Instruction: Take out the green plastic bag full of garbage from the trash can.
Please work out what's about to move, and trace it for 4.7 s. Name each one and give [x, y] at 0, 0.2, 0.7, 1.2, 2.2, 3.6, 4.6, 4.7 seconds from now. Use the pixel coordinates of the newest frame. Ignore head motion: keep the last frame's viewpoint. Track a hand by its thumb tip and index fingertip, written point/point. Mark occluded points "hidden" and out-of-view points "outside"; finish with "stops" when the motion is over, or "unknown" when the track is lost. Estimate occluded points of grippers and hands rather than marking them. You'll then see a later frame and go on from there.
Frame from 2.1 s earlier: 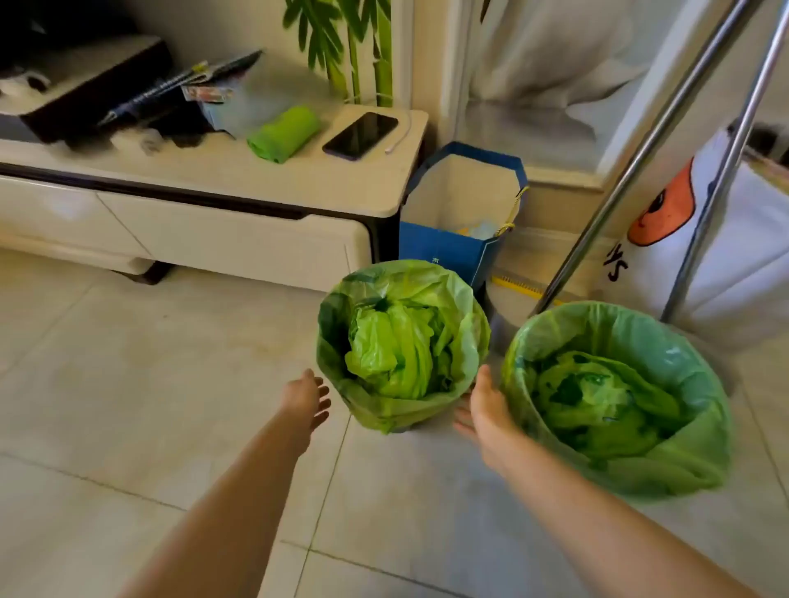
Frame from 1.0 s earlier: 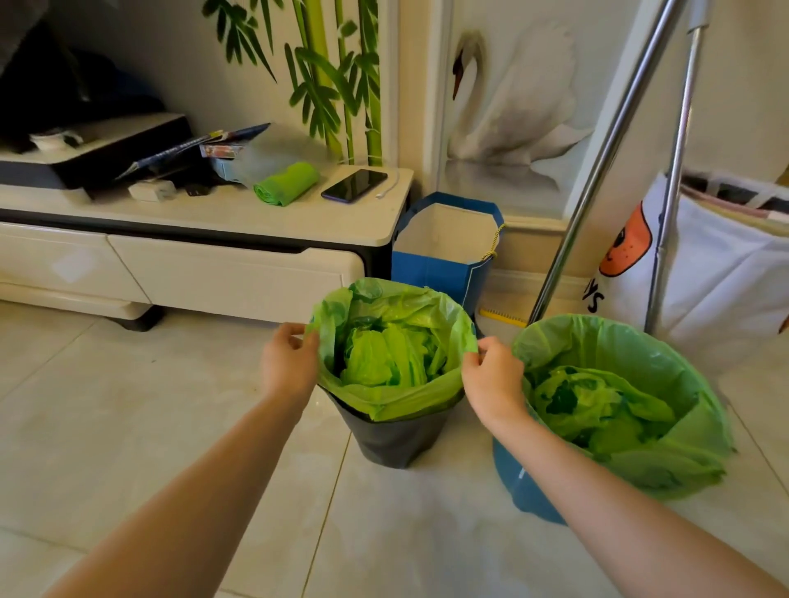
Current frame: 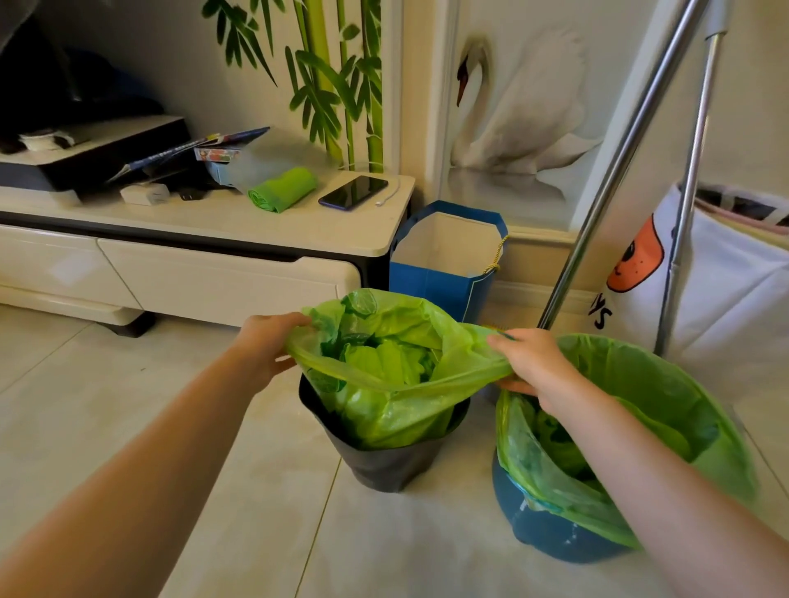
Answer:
green drawstring garbage bag: [392, 367] [392, 365] [391, 378] [389, 376] [392, 271] [368, 555] [344, 558] [344, 558]
left hand: [313, 322]/[306, 323] [305, 302]/[305, 291] [241, 372]/[237, 350] [255, 349]/[258, 356] [184, 26]/[193, 5] [228, 445]/[224, 446] [414, 437]/[413, 436] [444, 440]/[449, 445]
right hand: [488, 335]/[486, 340] [494, 318]/[483, 305] [566, 370]/[546, 363] [517, 353]/[505, 341] [640, 47]/[613, 5] [591, 502]/[567, 485] [634, 526]/[623, 518] [661, 525]/[647, 516]

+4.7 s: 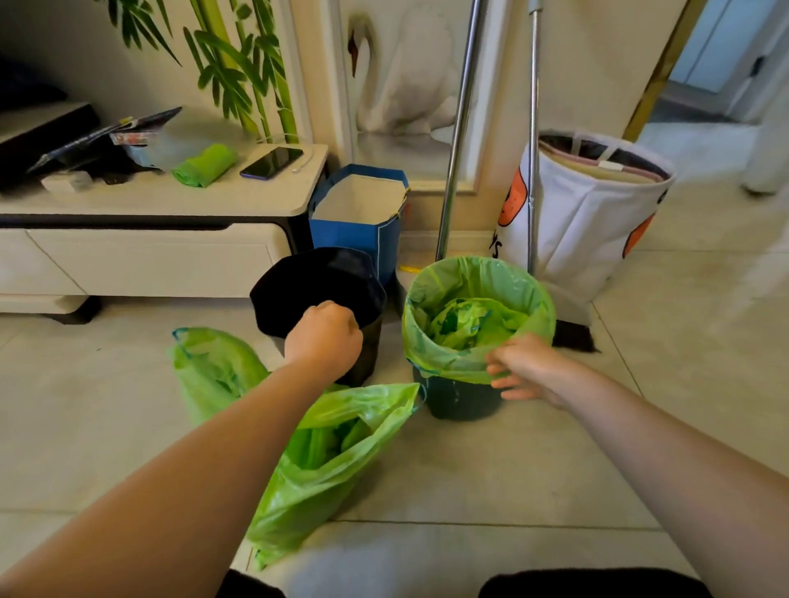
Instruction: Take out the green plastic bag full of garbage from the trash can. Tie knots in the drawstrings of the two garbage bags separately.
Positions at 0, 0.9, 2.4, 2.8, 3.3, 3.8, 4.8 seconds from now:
green drawstring garbage bag: [477, 318] [484, 318] [485, 289] [504, 226] [544, 198] [532, 403] [510, 476]
left hand: [349, 325]/[356, 331] [410, 313]/[413, 330] [395, 261]/[403, 257] [392, 159]/[408, 143] [346, 79]/[370, 48] [346, 247]/[345, 238] [402, 402]/[419, 347]
right hand: [489, 355]/[488, 357] [544, 332]/[540, 334] [571, 283]/[559, 263] [609, 156]/[613, 144] [732, 65]/[746, 42] [712, 265]/[705, 255] [566, 401]/[582, 392]

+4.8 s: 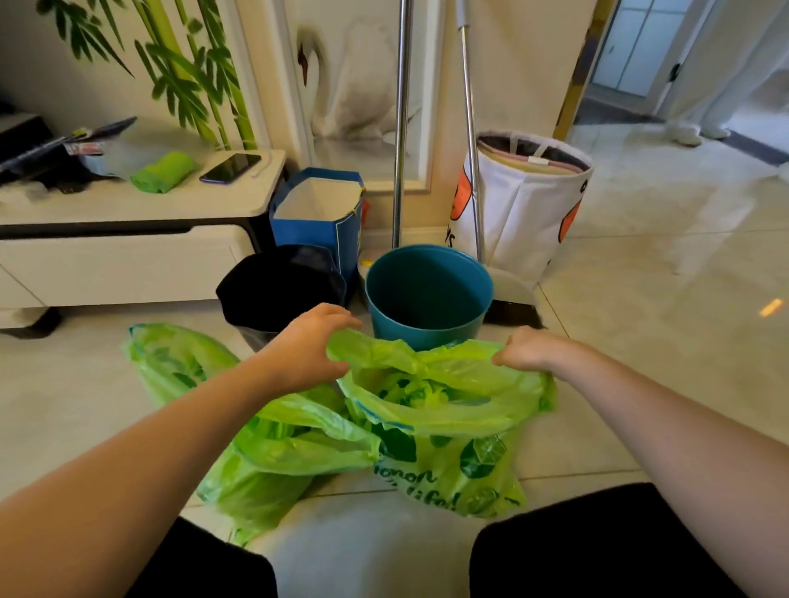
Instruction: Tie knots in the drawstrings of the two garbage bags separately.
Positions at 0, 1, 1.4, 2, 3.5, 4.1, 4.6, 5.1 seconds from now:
green drawstring garbage bag: [446, 422] [455, 436] [453, 429] [460, 418] [440, 454] [453, 452] [438, 449] [436, 462]
left hand: [350, 367]/[364, 320] [401, 425]/[406, 405] [379, 407]/[381, 401] [384, 349]/[386, 352] [412, 357]/[398, 308] [450, 358]/[435, 341] [405, 369]/[387, 383] [438, 372]/[426, 326]
right hand: [492, 357]/[509, 351] [462, 369]/[461, 363] [463, 351]/[459, 359] [459, 297]/[461, 308] [421, 274]/[412, 281] [422, 222]/[416, 230] [437, 186]/[427, 189] [420, 234]/[407, 200]

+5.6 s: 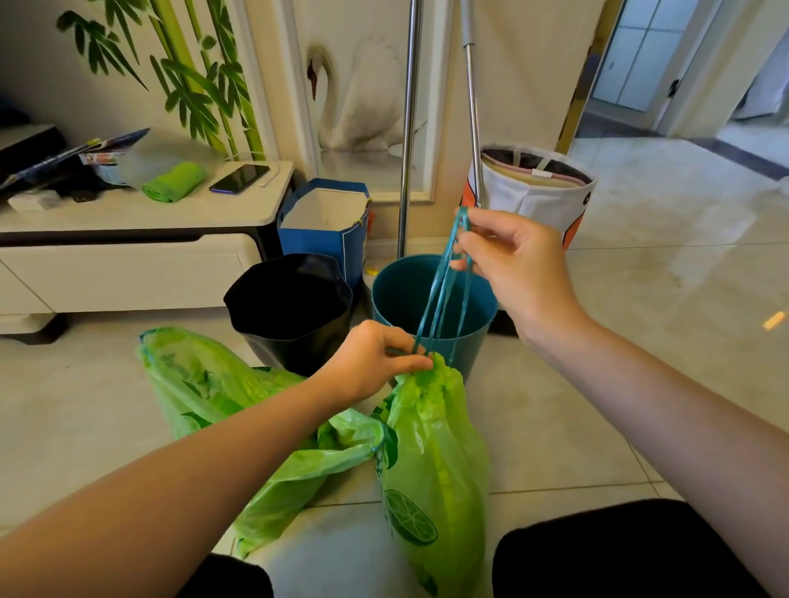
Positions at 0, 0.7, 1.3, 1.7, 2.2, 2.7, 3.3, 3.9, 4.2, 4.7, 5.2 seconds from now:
green drawstring garbage bag: [434, 475] [396, 475] [395, 489] [389, 475] [387, 479] [390, 482] [383, 483] [371, 477] [370, 481] [371, 486] [374, 474]
left hand: [427, 363]/[415, 368] [396, 316]/[405, 339] [433, 359]/[428, 378] [402, 331]/[407, 360] [398, 341]/[404, 355] [393, 354]/[397, 351] [389, 363]/[386, 351] [392, 355]/[393, 346] [390, 352]/[388, 348] [393, 361]/[391, 359] [374, 330]/[375, 348]
right hand: [466, 235]/[463, 207] [450, 270]/[429, 277] [415, 272]/[424, 264] [418, 322]/[427, 341] [412, 359]/[405, 353] [399, 360]/[396, 357] [388, 364]/[388, 362] [397, 352]/[394, 350] [403, 339]/[399, 333] [425, 342]/[419, 336] [466, 320]/[435, 317]

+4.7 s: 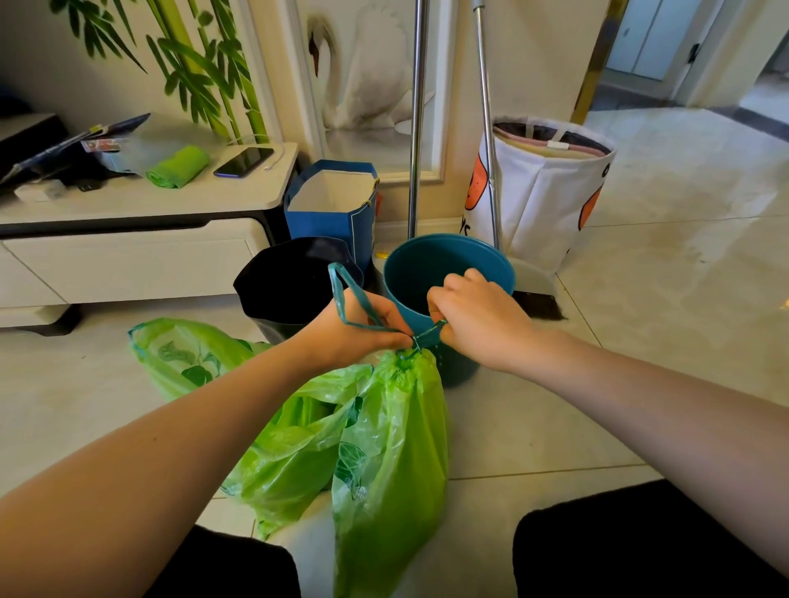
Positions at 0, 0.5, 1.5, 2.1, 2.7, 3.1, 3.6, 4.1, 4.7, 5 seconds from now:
green drawstring garbage bag: [286, 438] [286, 438] [286, 438] [286, 438] [269, 427] [262, 417] [251, 427] [228, 431] [205, 438] [203, 443]
green drawstring garbage bag: [391, 469] [393, 457] [474, 451] [453, 452] [443, 453] stops
left hand: [411, 341]/[408, 339] [390, 310]/[392, 329] [350, 307]/[351, 322] [329, 346]/[327, 358] [173, 328]/[170, 300] [128, 352]/[133, 326] [129, 323]/[147, 324] [131, 328]/[140, 332] [115, 269]/[118, 279] [130, 249]/[135, 260]
right hand: [443, 321]/[437, 315] [486, 297]/[454, 294] [543, 298]/[525, 296] [486, 328]/[474, 336] [339, 358]/[359, 352] [368, 376]/[360, 358] [336, 363]/[314, 333] [293, 316]/[297, 313] [281, 245]/[272, 257] [275, 232]/[253, 232]

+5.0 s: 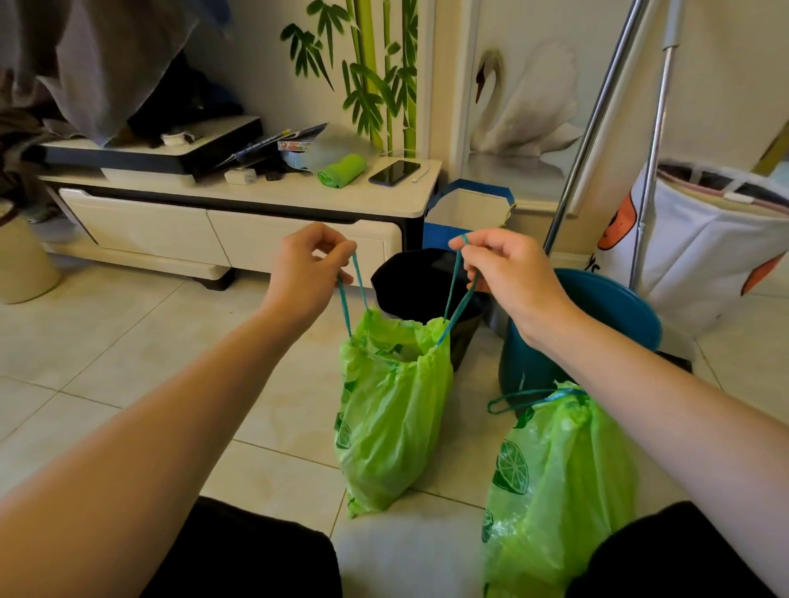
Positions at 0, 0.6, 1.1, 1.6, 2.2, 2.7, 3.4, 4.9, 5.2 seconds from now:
green drawstring garbage bag: [391, 411] [412, 421] [421, 424] [426, 429] [456, 430] [457, 440] [457, 447] [443, 450] [444, 450]
left hand: [349, 238]/[346, 247] [391, 227]/[387, 236] [422, 234]/[438, 243] [484, 354]/[471, 328] [468, 357]/[466, 343] [458, 326]/[462, 335] [476, 364]/[470, 362] [448, 356]/[451, 355] [448, 355]/[452, 351]
right hand: [468, 245]/[449, 241] [448, 245]/[436, 241] [438, 268]/[427, 257] [425, 244]/[410, 233] [490, 212]/[485, 205] [546, 230]/[538, 231] [517, 231]/[508, 228] [447, 366]/[442, 355] [443, 367]/[443, 361]

